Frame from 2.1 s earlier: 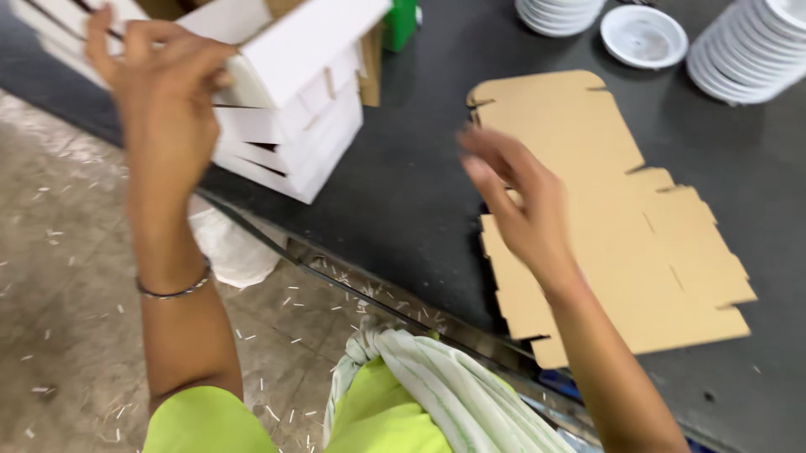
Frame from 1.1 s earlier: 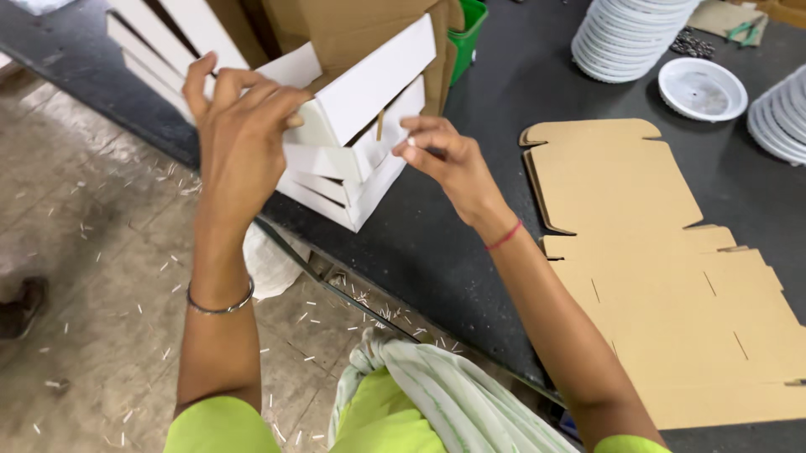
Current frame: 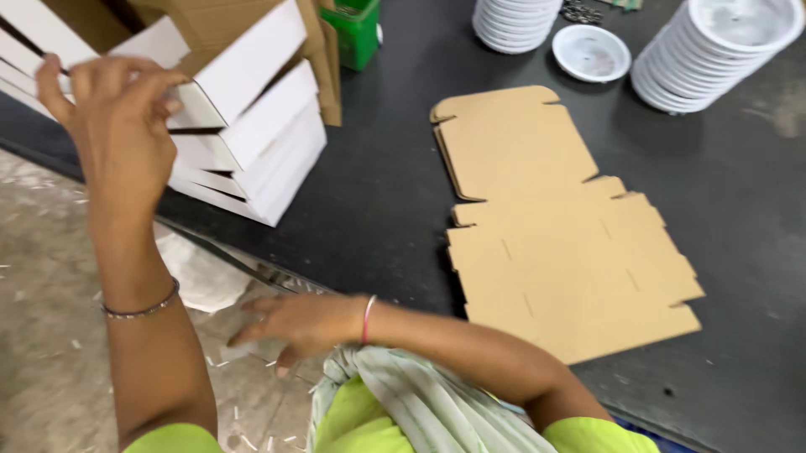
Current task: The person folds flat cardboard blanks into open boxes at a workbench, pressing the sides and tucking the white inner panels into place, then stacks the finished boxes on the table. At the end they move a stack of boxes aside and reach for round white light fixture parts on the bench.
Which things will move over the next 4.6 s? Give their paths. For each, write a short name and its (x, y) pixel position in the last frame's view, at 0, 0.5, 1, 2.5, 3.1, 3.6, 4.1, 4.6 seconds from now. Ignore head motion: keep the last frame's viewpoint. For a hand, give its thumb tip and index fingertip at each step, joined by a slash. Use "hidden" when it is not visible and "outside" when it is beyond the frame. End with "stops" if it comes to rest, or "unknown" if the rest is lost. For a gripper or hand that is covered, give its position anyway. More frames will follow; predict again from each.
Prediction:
white folded cardboard box: (189, 63) (214, 82) stops
brown and white cardboard box blank: (569, 252) (569, 252) (547, 276) (555, 277) (558, 273) (532, 278) (540, 271) (531, 259)
stack of flat cardboard blanks: (567, 254) (567, 254) (549, 281) (693, 334) stops
left hand: (145, 121)/(169, 110) (273, 196)/(266, 181) (419, 276)/(424, 248) (425, 261)/(417, 234) (493, 307)/(488, 257) (518, 324)/(509, 271) (502, 189)/(479, 193) (504, 202)/(502, 174)
right hand: (277, 366)/(235, 342) (567, 241)/(583, 220) (642, 315)/(669, 307) (691, 388)/(692, 370) (623, 355)/(647, 332) (539, 322)/(550, 303) (628, 233)/(615, 232) (587, 240)/(619, 230)

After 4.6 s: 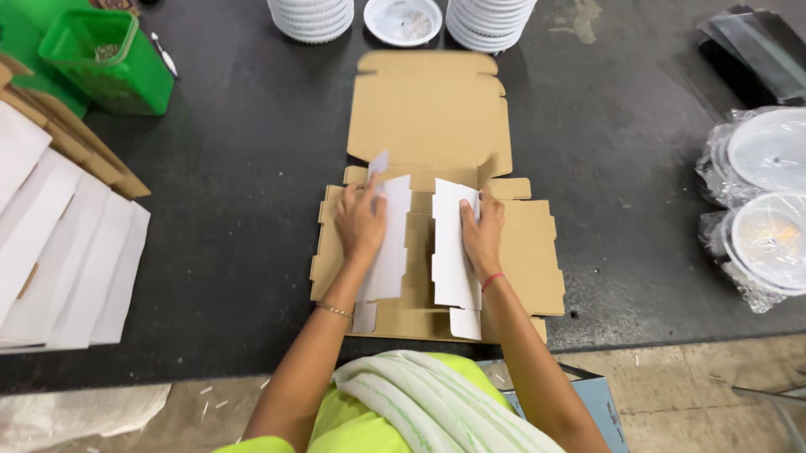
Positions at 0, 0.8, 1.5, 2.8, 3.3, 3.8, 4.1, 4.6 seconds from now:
left hand: (384, 198)/(373, 174) (374, 165)/(369, 166) (328, 325)/(326, 307) (401, 308)/(395, 259) (343, 279)/(340, 292) (330, 301)/(343, 290) (265, 194)/(328, 183) (335, 136)/(373, 153)
right hand: (461, 203)/(483, 184) (488, 162)/(469, 184) (536, 314)/(527, 303) (394, 397)/(392, 334) (406, 384)/(404, 323) (461, 365)/(432, 329) (459, 332)/(435, 315) (457, 330)/(433, 314)

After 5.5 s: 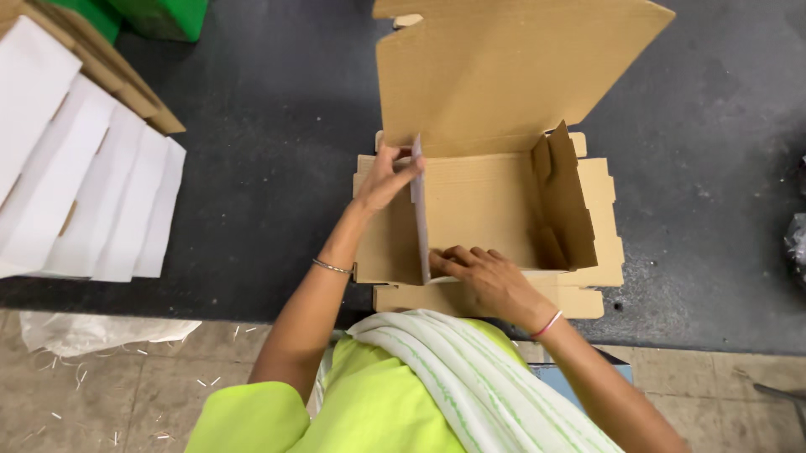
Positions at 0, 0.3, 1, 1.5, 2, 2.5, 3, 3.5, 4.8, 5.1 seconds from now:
brown and white cardboard box blank: (485, 208) (496, 207) (487, 200) (511, 194) (511, 188) (492, 194) (470, 198) (469, 203) (466, 186) (469, 181)
left hand: (424, 160)/(417, 138) (448, 162)/(420, 145) (418, 171)/(393, 145) (477, 277)/(473, 250) (493, 259)/(477, 243) (445, 210)/(455, 184) (403, 217)/(425, 202) (465, 293)/(461, 261) (472, 258)/(462, 249) (479, 248)/(469, 244)
right hand: (478, 290)/(435, 258) (484, 281)/(460, 272) (454, 277)/(474, 255) (514, 265)/(512, 252) (498, 260)/(510, 252) (568, 259)/(558, 233) (571, 251)/(562, 226) (539, 273)/(534, 255) (483, 263)/(494, 242) (480, 252)/(500, 235)

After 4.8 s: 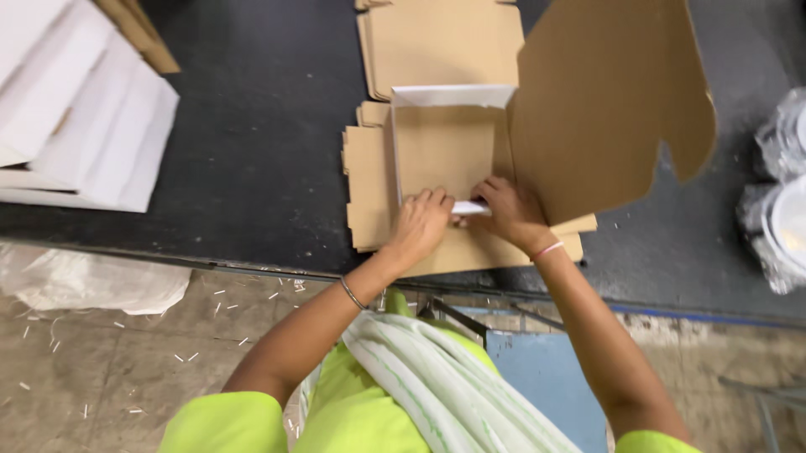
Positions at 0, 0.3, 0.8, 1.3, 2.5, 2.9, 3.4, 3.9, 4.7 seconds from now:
brown and white cardboard box blank: (453, 151) (457, 149) (283, 17) outside outside stops
brown and white cardboard box blank: (370, 182) (370, 182) (370, 182) (370, 182) (469, 180) (464, 168) (469, 185) (464, 189) (450, 184)
left hand: (456, 217)/(447, 208) (463, 209)/(454, 207) (332, 165)/(333, 125) outside (366, 195)/(340, 170) (355, 190)/(361, 181) (443, 229)/(423, 183) (434, 175)/(411, 149) (414, 104)/(383, 94)
right hand: (467, 221)/(478, 202) (464, 214)/(484, 199) (420, 223)/(421, 206) (404, 240)/(417, 189) (572, 217)/(595, 211) (596, 222)/(586, 209) (479, 229)/(514, 199) (532, 181)/(516, 178) (514, 130)/(532, 120)

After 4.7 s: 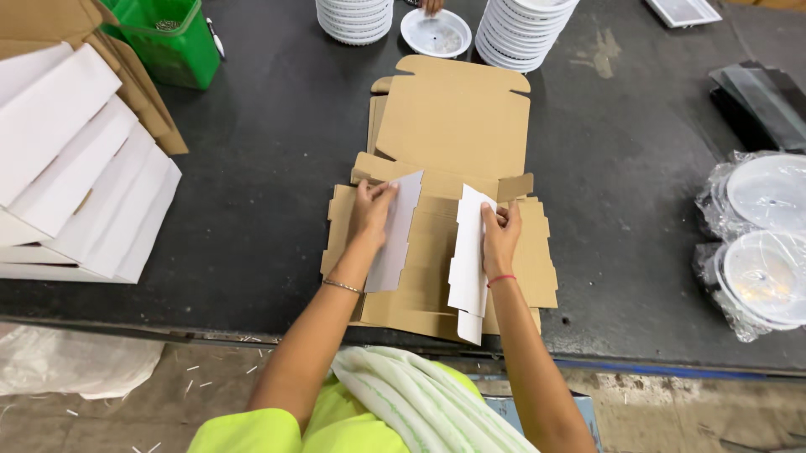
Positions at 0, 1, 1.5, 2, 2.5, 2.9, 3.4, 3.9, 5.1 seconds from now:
brown and white cardboard box blank: (431, 249) (414, 245) (428, 253) (429, 244) (426, 247) (432, 234) (436, 239) (436, 238) (434, 257)
left hand: (396, 181)/(368, 173) (400, 163)/(399, 175) (386, 154)/(394, 162) (348, 337)/(344, 309) (374, 303)/(377, 275) (332, 218)/(344, 207) (406, 132)/(409, 157) (368, 155)/(369, 168) (382, 242)/(371, 211)
right hand: (484, 202)/(499, 193) (465, 203)/(473, 205) (524, 174)/(497, 196) (470, 351)/(478, 337) (413, 353)/(414, 328) (441, 304)/(433, 293) (447, 305)/(433, 292) (449, 307)/(437, 296) (435, 345)/(403, 309)

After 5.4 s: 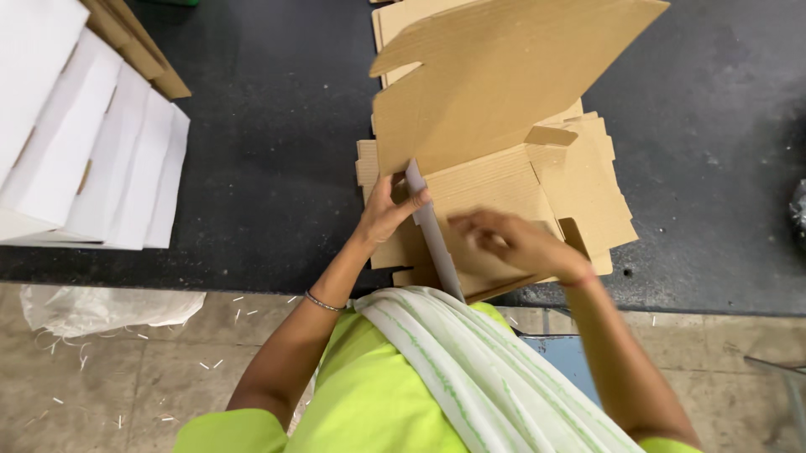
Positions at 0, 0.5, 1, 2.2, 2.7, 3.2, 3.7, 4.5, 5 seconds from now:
brown and white cardboard box blank: (485, 208) (492, 206) (497, 205) (536, 171) (490, 152) (478, 142) (464, 132) (459, 124) (451, 108)
left hand: (428, 196)/(409, 154) (436, 188)/(413, 155) (440, 190)/(405, 169) (503, 231)/(487, 213) (447, 155)/(451, 113) (401, 176)/(426, 176) (435, 197)/(446, 181) (460, 212)/(455, 194) (445, 157)/(442, 129)
right hand: (475, 255)/(449, 230) (468, 262)/(454, 242) (455, 259)/(453, 237) (512, 233)/(524, 229) (602, 241)/(593, 205) (556, 244)/(556, 205) (538, 232)/(528, 184) (558, 187)/(517, 168) (531, 148)/(509, 114)

